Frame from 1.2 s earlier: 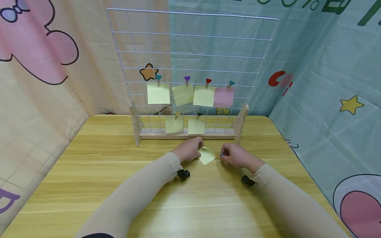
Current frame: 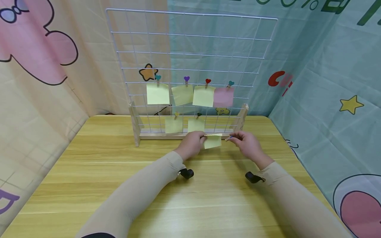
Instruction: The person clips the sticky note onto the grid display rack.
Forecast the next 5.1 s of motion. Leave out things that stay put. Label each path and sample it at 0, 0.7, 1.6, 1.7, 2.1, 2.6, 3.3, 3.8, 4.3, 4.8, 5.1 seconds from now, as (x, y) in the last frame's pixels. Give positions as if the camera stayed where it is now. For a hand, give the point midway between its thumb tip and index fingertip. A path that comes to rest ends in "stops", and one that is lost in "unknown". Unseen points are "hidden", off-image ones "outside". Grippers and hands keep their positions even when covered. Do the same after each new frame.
pale yellow sticky note: (213, 141) (213, 129) (215, 125) (215, 125) (219, 126) stops
small clothespin with blue heart: (229, 138) (228, 130) (225, 122) (226, 122) (225, 118) (223, 116) stops
left hand: (206, 138) (208, 126) (212, 123) stops
right hand: (229, 138) (230, 129) (226, 121) (226, 120) (224, 117) (223, 115) stops

